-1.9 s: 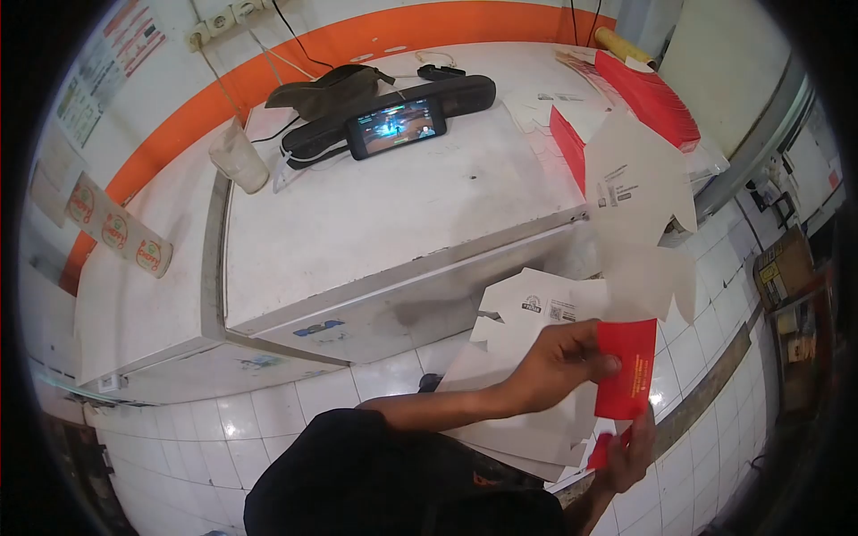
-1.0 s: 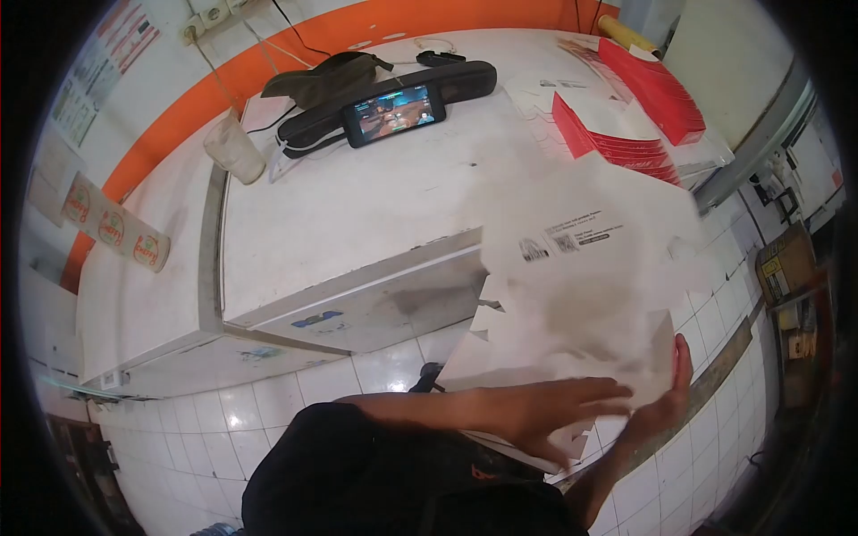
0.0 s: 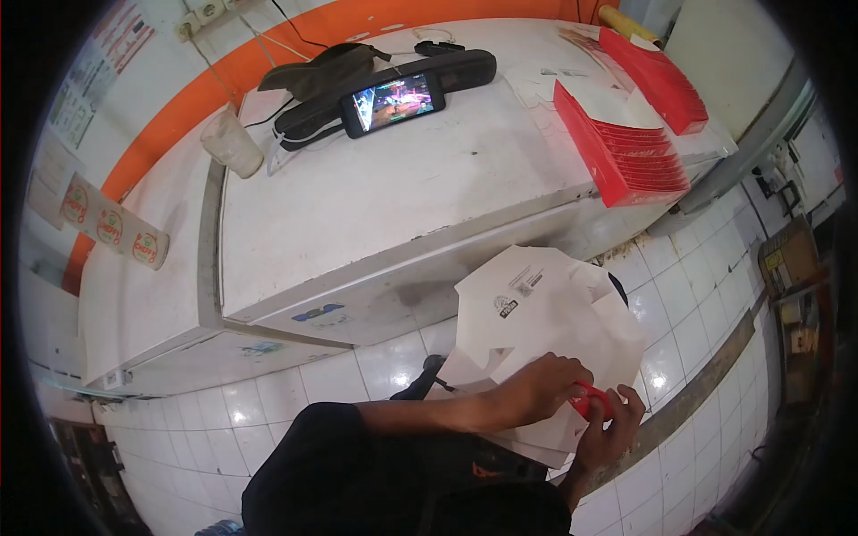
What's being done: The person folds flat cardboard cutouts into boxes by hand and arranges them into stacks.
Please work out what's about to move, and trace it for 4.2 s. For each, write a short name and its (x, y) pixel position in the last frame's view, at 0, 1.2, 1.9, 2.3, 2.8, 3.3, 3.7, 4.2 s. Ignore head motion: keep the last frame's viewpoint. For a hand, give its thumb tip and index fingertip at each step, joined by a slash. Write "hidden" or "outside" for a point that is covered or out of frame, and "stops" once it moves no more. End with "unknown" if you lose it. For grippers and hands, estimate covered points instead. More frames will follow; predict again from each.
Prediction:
red and white cardboard box: (550, 342) (592, 95) (590, 102) stops
stack of folded red boxes: (621, 154) (621, 154) (621, 154) (621, 154) (620, 140) (596, 140) (601, 149) (596, 149)
left hand: (578, 391)/(582, 386) (461, 339)/(466, 323) (477, 339)/(483, 321) (475, 337)/(465, 301) (493, 357)/(485, 315) (491, 353)/(480, 312) (493, 358)/(483, 313) (488, 356)/(474, 308)
right hand: (594, 400)/(614, 393) (609, 102)/(618, 112) (591, 100)/(603, 116) (673, 224)/(690, 207) (608, 203)/(632, 162) (604, 227)/(647, 174) (638, 213)/(648, 185) (627, 199)/(641, 184)

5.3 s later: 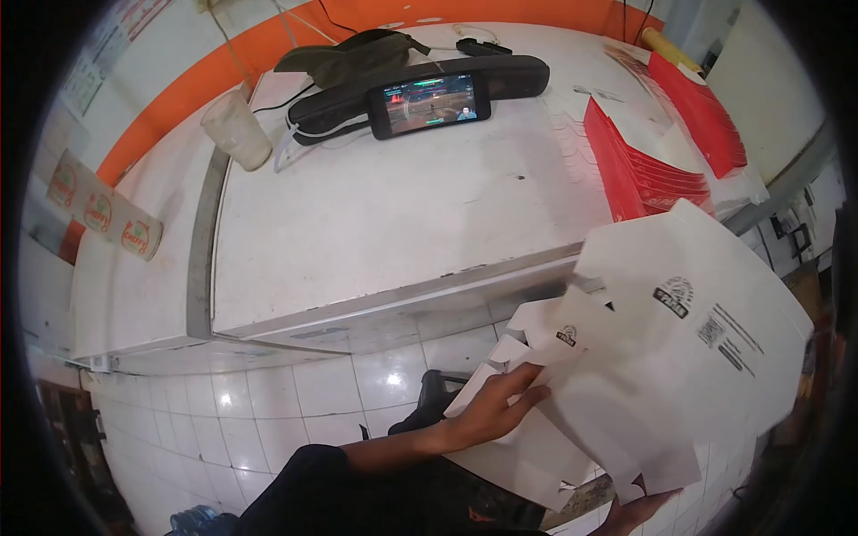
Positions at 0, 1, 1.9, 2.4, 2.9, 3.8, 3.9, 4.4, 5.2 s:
red and white cardboard box: (664, 355) (702, 370) (670, 351) (656, 366) (563, 406) (552, 402) (551, 401) (573, 416) (635, 131)
left hand: (544, 396)/(550, 369) (629, 459)/(650, 440) (680, 465)/(685, 449) (602, 522)/(640, 492) (566, 453)/(571, 441) (586, 470)/(590, 462) (582, 470)/(587, 462) (561, 526)/(577, 523) (490, 431)/(491, 421)
right hand: (672, 472)/(660, 462) (653, 459)/(649, 434) (665, 458)/(681, 438) (705, 476)/(717, 440) (654, 463)/(663, 444) (600, 480)/(617, 479) (596, 481)/(611, 481) (623, 505)/(629, 498) (661, 153)/(674, 170)

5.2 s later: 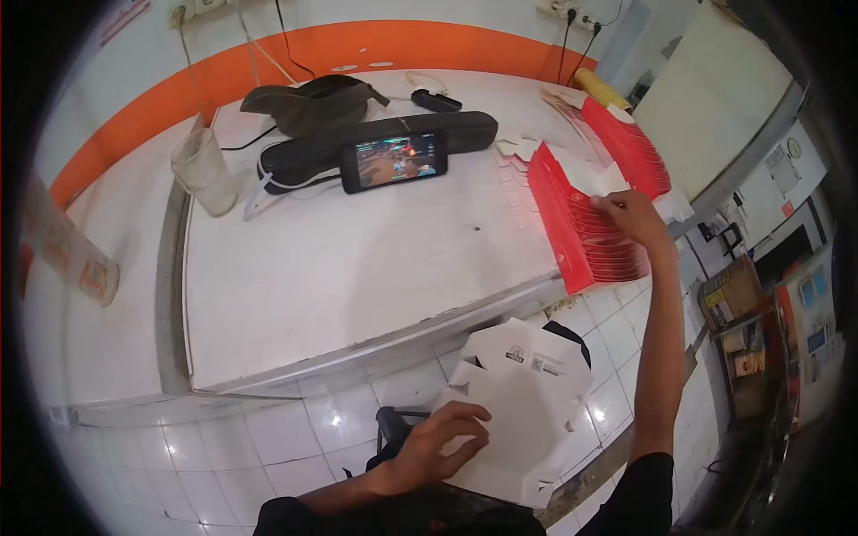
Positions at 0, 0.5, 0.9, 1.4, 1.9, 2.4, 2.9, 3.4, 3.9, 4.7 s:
red and white cardboard box: (520, 409) (520, 409) (520, 409) (520, 409) (520, 409) (525, 413) (520, 410) (528, 415) (562, 417) (619, 371)
stack of folded red boxes: (590, 239) (594, 237) (608, 240) (617, 243) (633, 257) stops
left hand: (484, 443)/(485, 434) (475, 426)/(476, 418) (485, 427)/(487, 420) (480, 424)/(480, 416) (487, 414)/(486, 397) (486, 427)/(461, 389) (480, 432)/(451, 390) (478, 442)/(472, 419) (483, 446)/(480, 441) (590, 457)/(606, 442)
right hand: (597, 200)/(607, 211) (642, 257)/(645, 231) (608, 282)/(620, 251) (607, 287)/(625, 257) (622, 306)/(651, 282) (567, 468)/(588, 456) (555, 465)/(585, 447) (556, 473)/(573, 458) (557, 476)/(549, 481) (590, 453)/(578, 451)

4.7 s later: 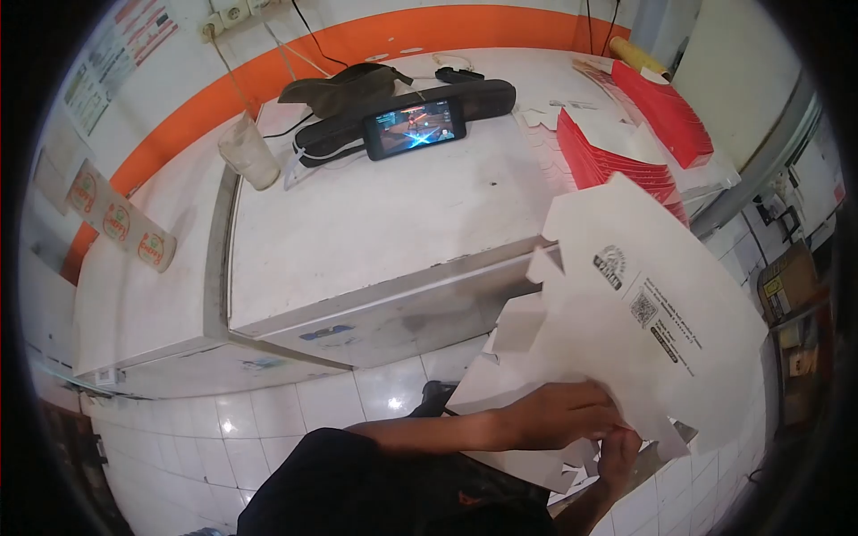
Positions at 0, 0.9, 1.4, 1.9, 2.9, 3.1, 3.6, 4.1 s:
red and white cardboard box: (637, 328) (644, 316) (640, 303) (630, 317) (551, 386) (554, 376) (550, 379) (542, 377)
left hand: (600, 429)/(617, 413) (626, 415)/(635, 393) (637, 437)/(649, 410) (629, 434)/(645, 408) (517, 469)/(533, 459) (549, 424)/(553, 419) (571, 422)/(570, 419) (570, 427)/(569, 426)
right hand: (609, 429)/(599, 427) (596, 498)/(633, 446) (622, 474)/(650, 436) (617, 436)/(645, 416) (643, 397)/(626, 399) (644, 420)/(650, 407) (595, 447)/(611, 445) (595, 444)/(611, 438)

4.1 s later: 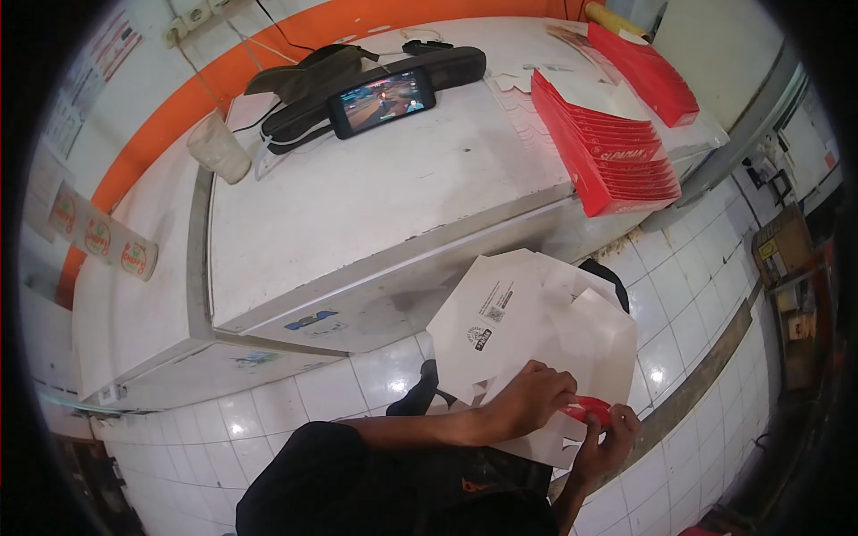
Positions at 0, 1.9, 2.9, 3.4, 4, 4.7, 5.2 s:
red and white cardboard box: (534, 348) hidden (575, 87) stops
red and white cardboard box: (503, 408) (503, 408) (544, 349) (562, 343) (620, 332) (628, 328) (656, 292)
left hand: (568, 400)/(567, 399) (472, 373)/(442, 319) (503, 361)/(486, 317) (501, 355)/(485, 311) (530, 337)/(538, 308) (529, 378)/(541, 368) (574, 365)/(577, 340)
right hand: (596, 417)/(612, 409) (610, 87)/(625, 93) (585, 415)/(622, 401) (617, 426)/(632, 422) (605, 420)/(611, 424) (628, 404)/(621, 417) (628, 395)/(617, 389)

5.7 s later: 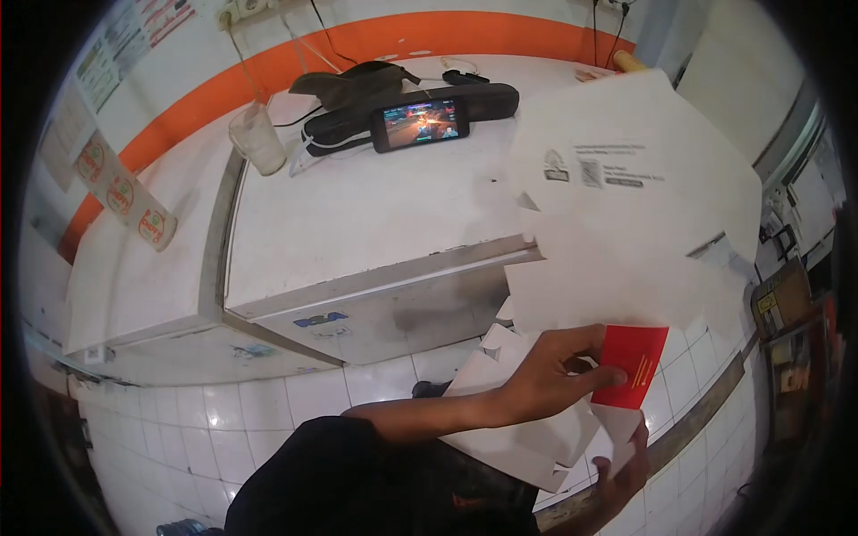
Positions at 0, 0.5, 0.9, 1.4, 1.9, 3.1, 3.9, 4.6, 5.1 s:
red and white cardboard box: (623, 255) (653, 307) (655, 306) (608, 328) (558, 387) (658, 411) (591, 119) (596, 136) (593, 133)
left hand: (617, 374)/(622, 355) (640, 432)/(653, 411) (629, 442)/(643, 421) (617, 460)/(624, 444) (535, 448)/(540, 442) (555, 440)/(571, 424) (449, 362)/(454, 344) (458, 355)/(466, 338) (487, 367)/(471, 340)
right hand: (618, 450)/(627, 425) (611, 491)/(639, 462) (622, 431)/(652, 428) (628, 446)/(657, 423) (655, 416)/(654, 398) (668, 467)/(668, 463) (619, 136)/(621, 139) (607, 142)/(609, 145) (613, 414)/(635, 400)

